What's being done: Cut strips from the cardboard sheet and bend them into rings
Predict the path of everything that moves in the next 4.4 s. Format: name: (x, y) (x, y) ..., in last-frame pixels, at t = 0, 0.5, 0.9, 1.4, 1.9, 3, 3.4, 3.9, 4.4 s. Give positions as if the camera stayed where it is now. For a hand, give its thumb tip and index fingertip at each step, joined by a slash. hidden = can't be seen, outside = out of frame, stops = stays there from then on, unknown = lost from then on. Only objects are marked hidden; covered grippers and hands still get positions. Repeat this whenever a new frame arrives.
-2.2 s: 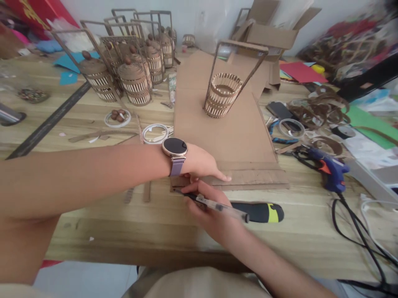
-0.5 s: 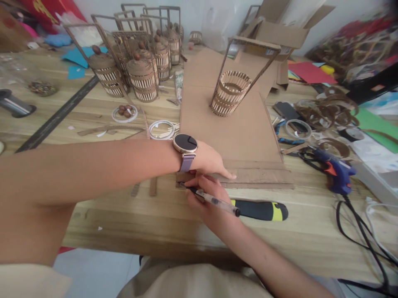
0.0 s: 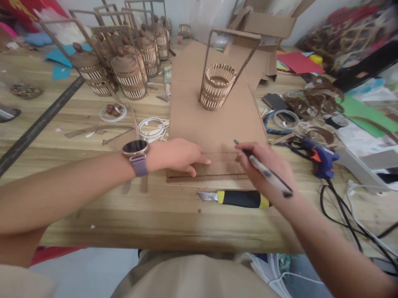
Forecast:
black and clear pen: (264, 170) (232, 131) stops
black and yellow utility knife: (236, 198) (236, 198) (237, 200) (259, 180) (257, 182) (262, 181) (263, 178) (266, 175) (238, 163)
long flat cardboard strip: (219, 167) (217, 154) (210, 141) stops
left hand: (193, 173)/(210, 163) (198, 161)/(199, 155) (197, 169)/(199, 160) (185, 169)/(192, 164) (185, 168)/(191, 162) (176, 163)/(186, 159) (173, 163)/(187, 159) (177, 164)/(188, 159) (201, 148)/(204, 133)
right hand: (239, 155)/(233, 150) (241, 155)/(237, 147) (233, 209)/(229, 193) (259, 178)/(246, 181) (247, 177)/(236, 164) (258, 181)/(239, 161) (260, 177)/(241, 158) (258, 164)/(242, 157) (234, 164)/(235, 165)

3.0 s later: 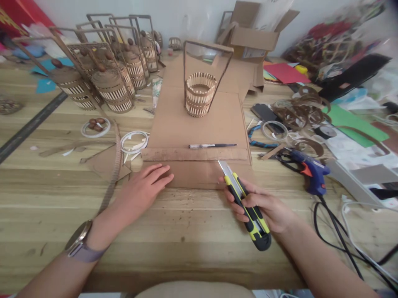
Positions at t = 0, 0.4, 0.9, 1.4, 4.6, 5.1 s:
black and yellow utility knife: (246, 207) (246, 203) (249, 200) (223, 181) hidden (270, 176)
left hand: (158, 182)/(171, 176) (156, 182)/(171, 176) (159, 184)/(172, 177) (183, 167)/(187, 150) (207, 169)/(216, 166) (208, 169)/(216, 166)
right hand: (242, 205)/(223, 181) (244, 201)/(225, 178) (242, 187)/(226, 176) (219, 183)/(222, 183) unknown

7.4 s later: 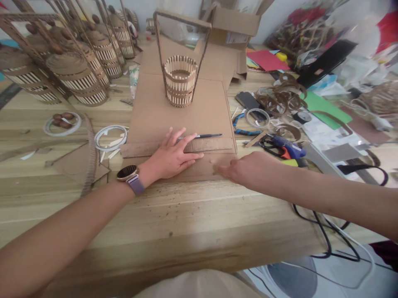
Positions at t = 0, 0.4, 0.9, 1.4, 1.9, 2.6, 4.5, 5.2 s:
black and yellow utility knife: (287, 163) (295, 162) (303, 162) (315, 165) (321, 166) hidden (267, 161) (298, 164)
right hand: (242, 169)/(221, 170) (247, 170)/(229, 171) (254, 168)/(236, 169) (261, 169)/(243, 169) (258, 173)/(255, 174) (209, 178)/(209, 173) (219, 170)/(212, 172) (250, 170)/(231, 171)

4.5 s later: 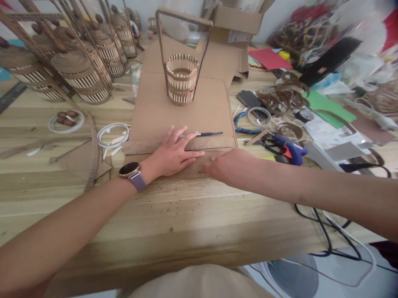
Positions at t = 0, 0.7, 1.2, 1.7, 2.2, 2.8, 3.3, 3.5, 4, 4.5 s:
black and yellow utility knife: (267, 159) (298, 162) (317, 164) (248, 162) (259, 164) (252, 158) (245, 152) (246, 151) (265, 154) (274, 155)
right hand: (220, 168)/(212, 170) (250, 168)/(232, 169) (260, 169)/(247, 168) (247, 166)/(250, 166) (201, 171)/(202, 172) (200, 172)/(201, 172) (206, 169)/(199, 174) (208, 168)/(202, 176) (223, 169)/(214, 172) (229, 166)/(218, 171)

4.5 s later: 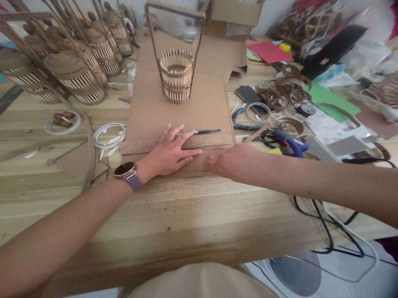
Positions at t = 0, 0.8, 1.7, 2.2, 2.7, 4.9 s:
black and yellow utility knife: (272, 151) (323, 156) hidden hidden hidden hidden
right hand: (227, 164)/(216, 168) (256, 167)/(250, 167) (251, 171)/(251, 171) (251, 170)/(250, 171) unknown

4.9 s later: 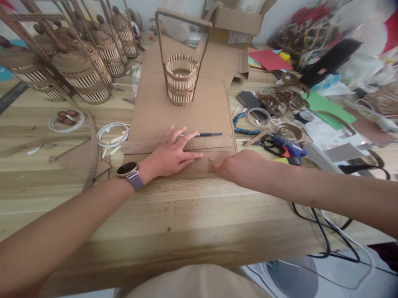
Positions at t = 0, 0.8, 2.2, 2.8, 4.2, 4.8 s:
black and yellow utility knife: hidden hidden (244, 168) (240, 166) (253, 158) (241, 161)
left hand: (192, 159)/(201, 157) (191, 158)/(201, 157) (184, 162)/(186, 144) (185, 164)/(193, 157) unknown

